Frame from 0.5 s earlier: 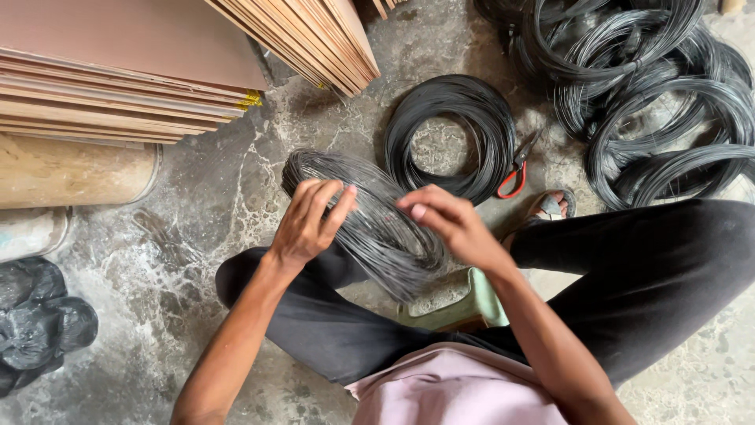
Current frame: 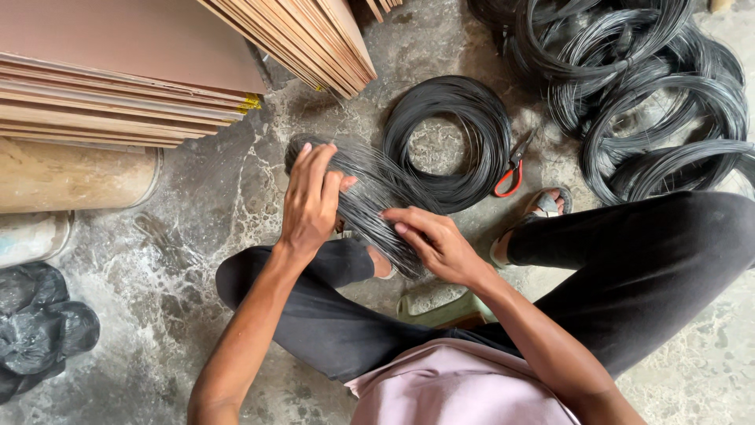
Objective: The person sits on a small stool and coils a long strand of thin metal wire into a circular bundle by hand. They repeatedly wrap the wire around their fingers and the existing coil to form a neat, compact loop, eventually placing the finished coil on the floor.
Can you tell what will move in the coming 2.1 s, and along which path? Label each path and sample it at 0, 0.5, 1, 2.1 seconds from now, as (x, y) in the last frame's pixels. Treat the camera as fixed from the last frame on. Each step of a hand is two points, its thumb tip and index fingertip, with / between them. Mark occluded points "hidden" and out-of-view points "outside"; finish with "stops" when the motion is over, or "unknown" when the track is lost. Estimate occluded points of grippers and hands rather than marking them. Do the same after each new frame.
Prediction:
loose coil of thin gray wire: (360, 204) (379, 199) (357, 173) (112, 96)
left hand: (358, 175)/(338, 176) (342, 144)/(339, 136) (284, 76)/(291, 64) outside
right hand: (398, 228)/(382, 216) (379, 199)/(386, 190) (352, 135)/(401, 121) unknown

